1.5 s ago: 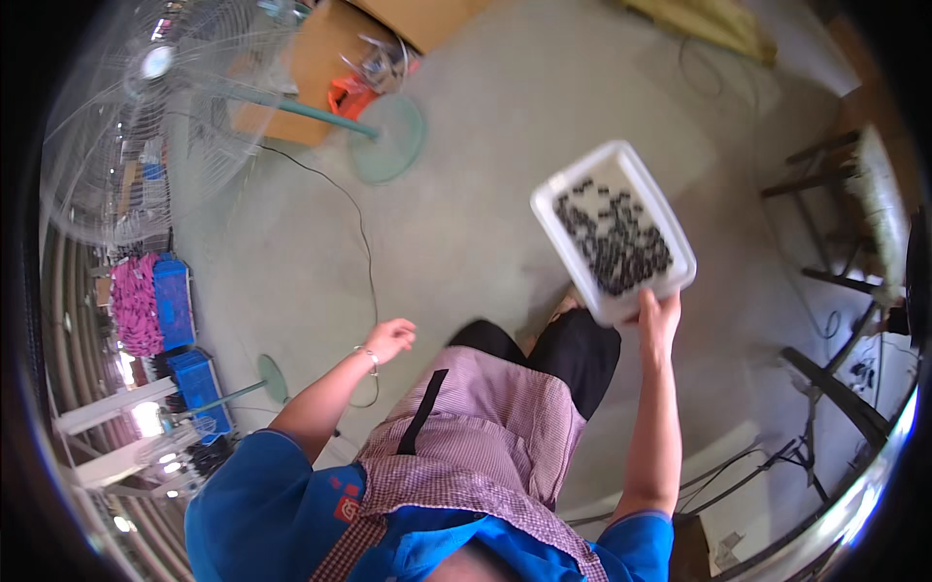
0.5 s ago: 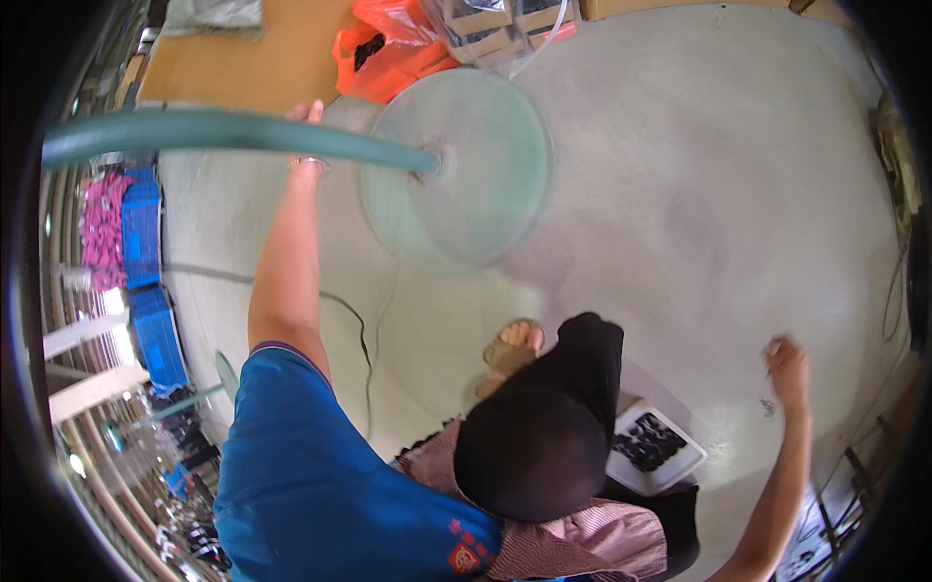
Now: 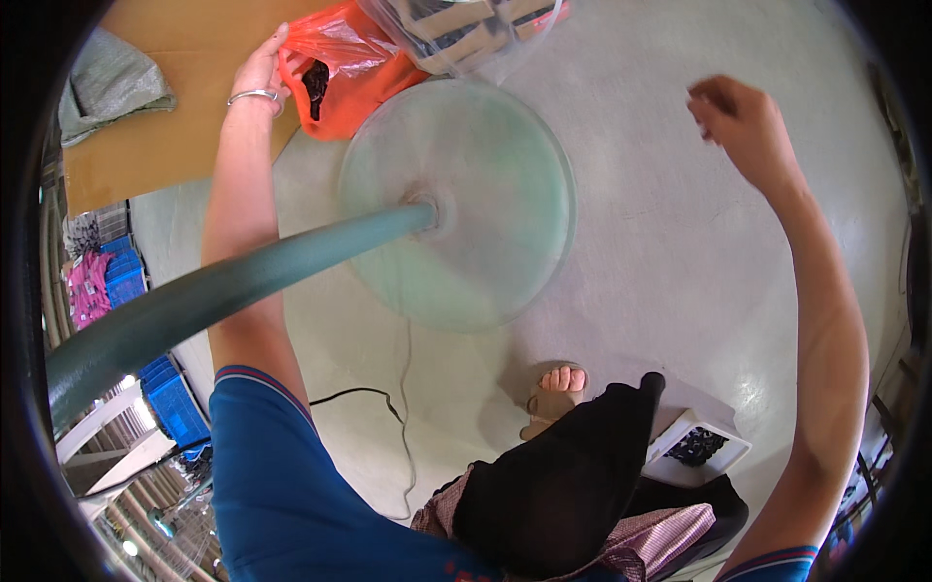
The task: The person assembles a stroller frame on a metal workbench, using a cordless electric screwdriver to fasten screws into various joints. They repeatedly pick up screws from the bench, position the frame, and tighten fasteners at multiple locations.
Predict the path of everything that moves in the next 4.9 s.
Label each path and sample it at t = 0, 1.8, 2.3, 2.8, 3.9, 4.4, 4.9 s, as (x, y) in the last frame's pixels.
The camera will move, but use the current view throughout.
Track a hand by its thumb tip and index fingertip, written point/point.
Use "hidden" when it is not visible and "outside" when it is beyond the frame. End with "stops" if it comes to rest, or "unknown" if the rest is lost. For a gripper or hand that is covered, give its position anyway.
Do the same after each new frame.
orange plastic bag: (347, 70) (229, 177) (333, 336) (735, 554) outside outside outside
clear plastic bag of small boxes: (466, 29) hidden (829, 384) (798, 499) (614, 581) outside outside
left hand: (288, 20)/(302, 32) (135, 172)/(140, 168) (160, 263)/(170, 263) outside outside outside outside

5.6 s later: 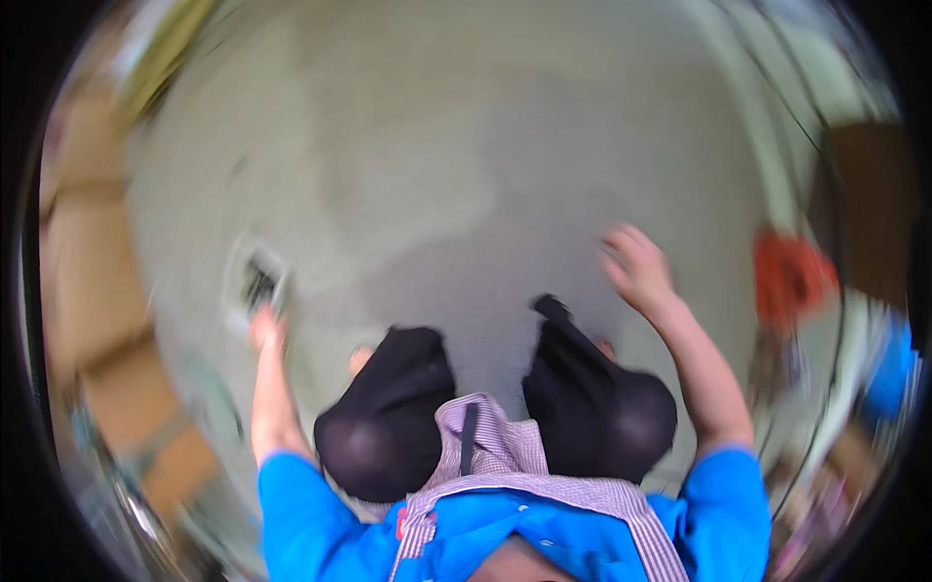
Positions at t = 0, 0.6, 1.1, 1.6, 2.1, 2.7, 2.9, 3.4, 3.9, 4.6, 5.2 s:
white plastic tray of black parts: (258, 282) (564, 163) (759, 209) (759, 209) (759, 209) (759, 209) hidden hidden hidden hidden hidden
left hand: (286, 313)/(271, 296) (528, 217)/(540, 208) (574, 145)/(614, 85) (643, 262)/(618, 255) unknown
right hand: (610, 261)/(608, 244) (585, 209)/(583, 209) (675, 329)/(713, 277) (673, 400)/(711, 361) unknown

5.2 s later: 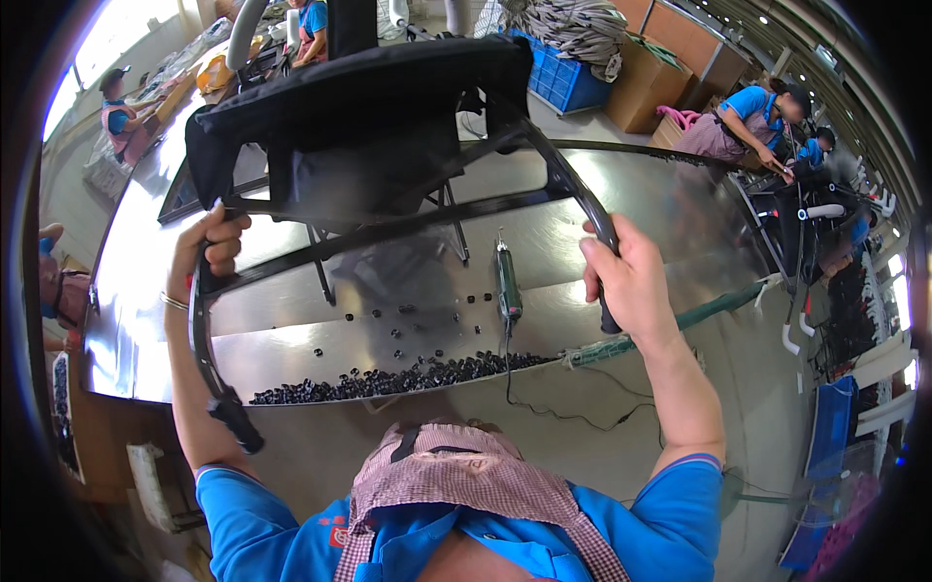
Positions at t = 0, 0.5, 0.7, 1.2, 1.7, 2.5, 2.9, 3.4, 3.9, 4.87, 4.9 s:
stroller frame with black fabric seat: (371, 145) (352, 154) (347, 192) (354, 210) (374, 179) stops
green electric screwdriver: (507, 282) (507, 282) (507, 282) (511, 282) (517, 287) (447, 347) (549, 376) (559, 365) (509, 360) (447, 368) (446, 369)
small black plastic clip: hidden hidden hidden hidden hidden hidden (482, 297) (492, 298) (448, 298) (371, 310) (367, 311)
left hand: (215, 202)/(240, 219) (206, 150)/(219, 144) (176, 146)/(192, 131) (184, 190)/(204, 183) (388, 329)/(373, 309) (449, 326)/(455, 332) (476, 299)/(473, 294) (490, 293)/(491, 298) (441, 289)/(445, 296) (356, 306)/(360, 306) (355, 305)/(359, 300)
right hand: (582, 241)/(586, 242) (534, 121)/(547, 140) (539, 95)/(545, 117) (512, 277)/(525, 285) (510, 297)/(518, 294) (472, 339)/(446, 363) (556, 373)/(544, 380) (558, 372)/(558, 354) (511, 380)/(508, 346) (447, 367)/(441, 373) (449, 369)/(441, 374)

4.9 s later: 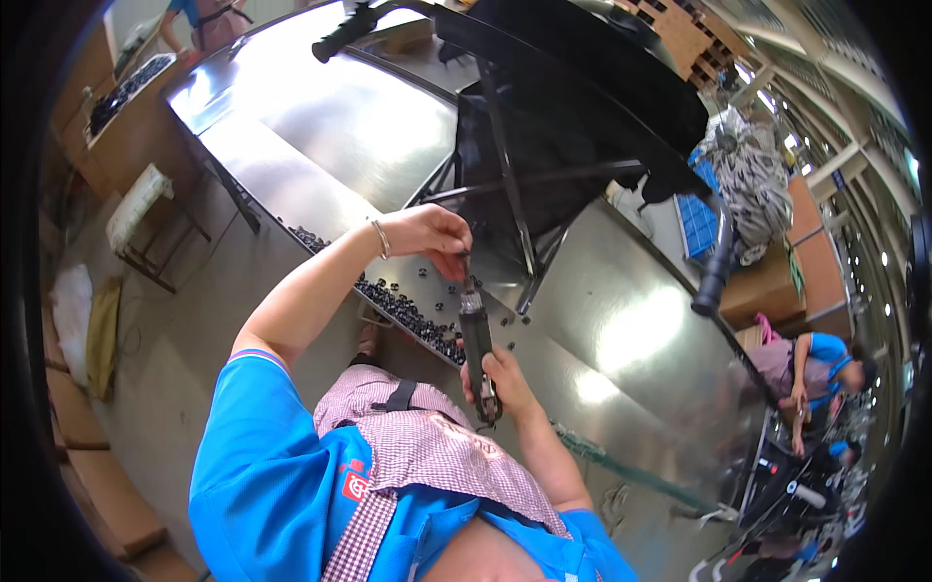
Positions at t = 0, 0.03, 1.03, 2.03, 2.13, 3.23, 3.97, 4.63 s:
stroller frame with black fabric seat: (546, 131) (546, 131) (528, 118) (534, 145) (539, 143) (531, 121) stops
green electric screwdriver: (478, 349) (476, 349) (413, 321) (400, 303) (404, 309) (400, 296) (401, 297) (402, 285)
small black plastic clip: (466, 255) (462, 253) (454, 242) (432, 233) (434, 239) (433, 226) (444, 225) (451, 213)
left hand: (458, 241)/(460, 244) (459, 240)/(462, 239) (454, 135)/(462, 125) (464, 125)/(485, 102) (463, 125)/(484, 100) (478, 81)/(485, 75) (468, 86)/(479, 81) (465, 79)/(477, 72)
right hand: (480, 348)/(467, 349) (479, 351)/(466, 350) (408, 323)/(411, 320) (390, 296)/(402, 311) (394, 303)/(406, 316) (390, 294)/(399, 299) (394, 292)/(401, 296) (395, 278)/(406, 285)

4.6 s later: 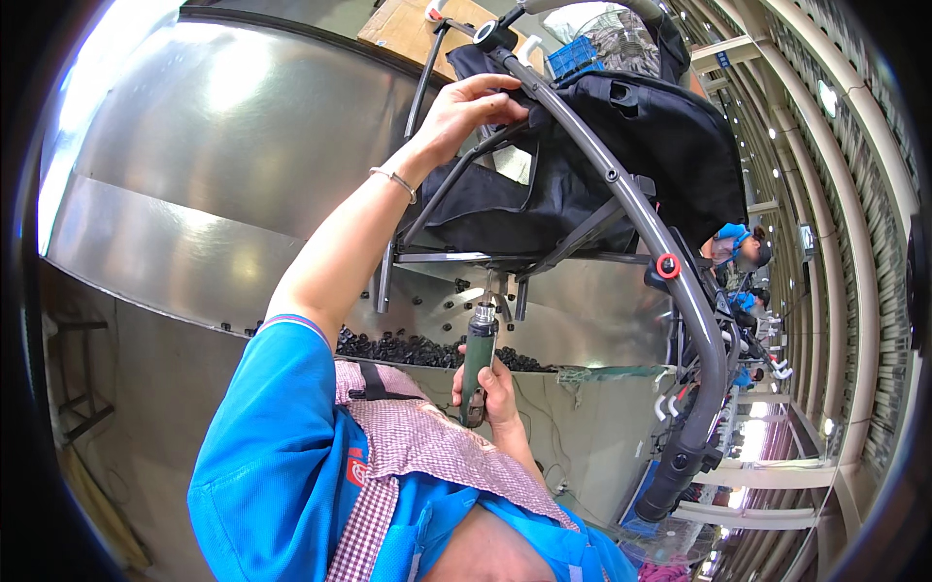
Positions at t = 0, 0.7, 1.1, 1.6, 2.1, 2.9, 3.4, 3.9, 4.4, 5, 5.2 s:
green electric screwdriver: (478, 362) (478, 361) (478, 360) (489, 323) (513, 274) (524, 254) (529, 252) (524, 259) (457, 315) (450, 346) (448, 348)
small black plastic clip: (491, 268) (488, 263) (486, 261) (499, 191) (533, 133) (530, 116) (530, 114) hidden hidden hidden hidden
left hand: (504, 103)/(517, 92) (538, 128)/(531, 108) (521, 106)/(517, 93) (525, 128)/(524, 115) (536, 128)/(533, 109) (526, 125)/(530, 109) (528, 117)/(529, 111) (501, 155)/(516, 127) (373, 290)/(374, 288) (331, 253)/(329, 246) (324, 243)/(324, 232)

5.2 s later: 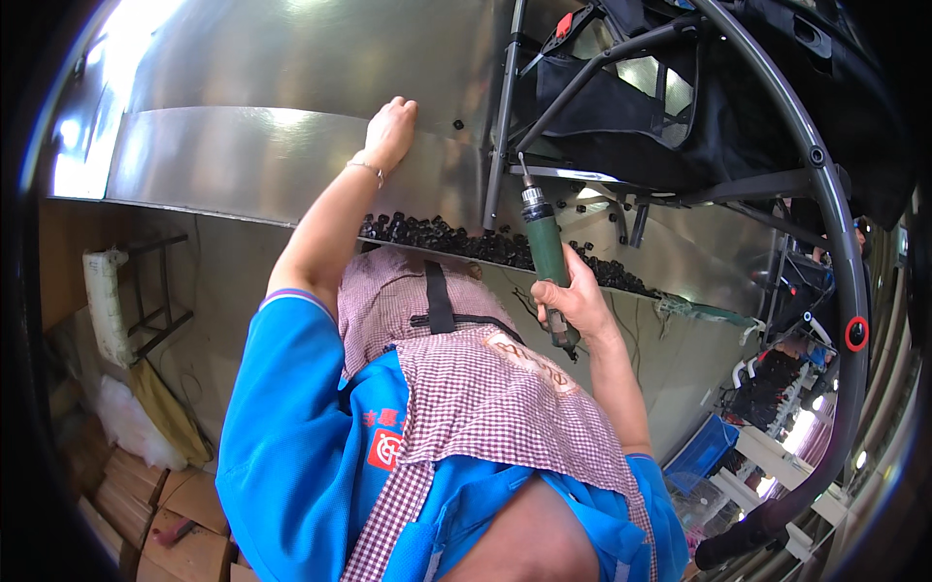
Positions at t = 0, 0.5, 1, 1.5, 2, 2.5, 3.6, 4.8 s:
green electric screwdriver: (548, 262) (544, 262) (529, 251) (534, 252) (537, 257) (542, 258) (593, 283) (593, 298)
small black plastic clip: hidden hidden (452, 143) (484, 140) (497, 142) (511, 141) (588, 151) (607, 177)
left hand: (412, 129)/(412, 116) (462, 132)/(456, 129) (453, 141)/(446, 138) (483, 124)/(484, 135) (496, 127)/(495, 136) (516, 125)/(509, 136) (603, 54)/(616, 47) (598, 53)/(632, 55)
right hand: (533, 287)/(539, 249) (529, 287)/(534, 249) (509, 278)/(522, 235) (511, 298)/(528, 229) (513, 303)/(534, 231) (522, 301)/(538, 239) (580, 328)/(578, 268) (578, 335)/(581, 289)

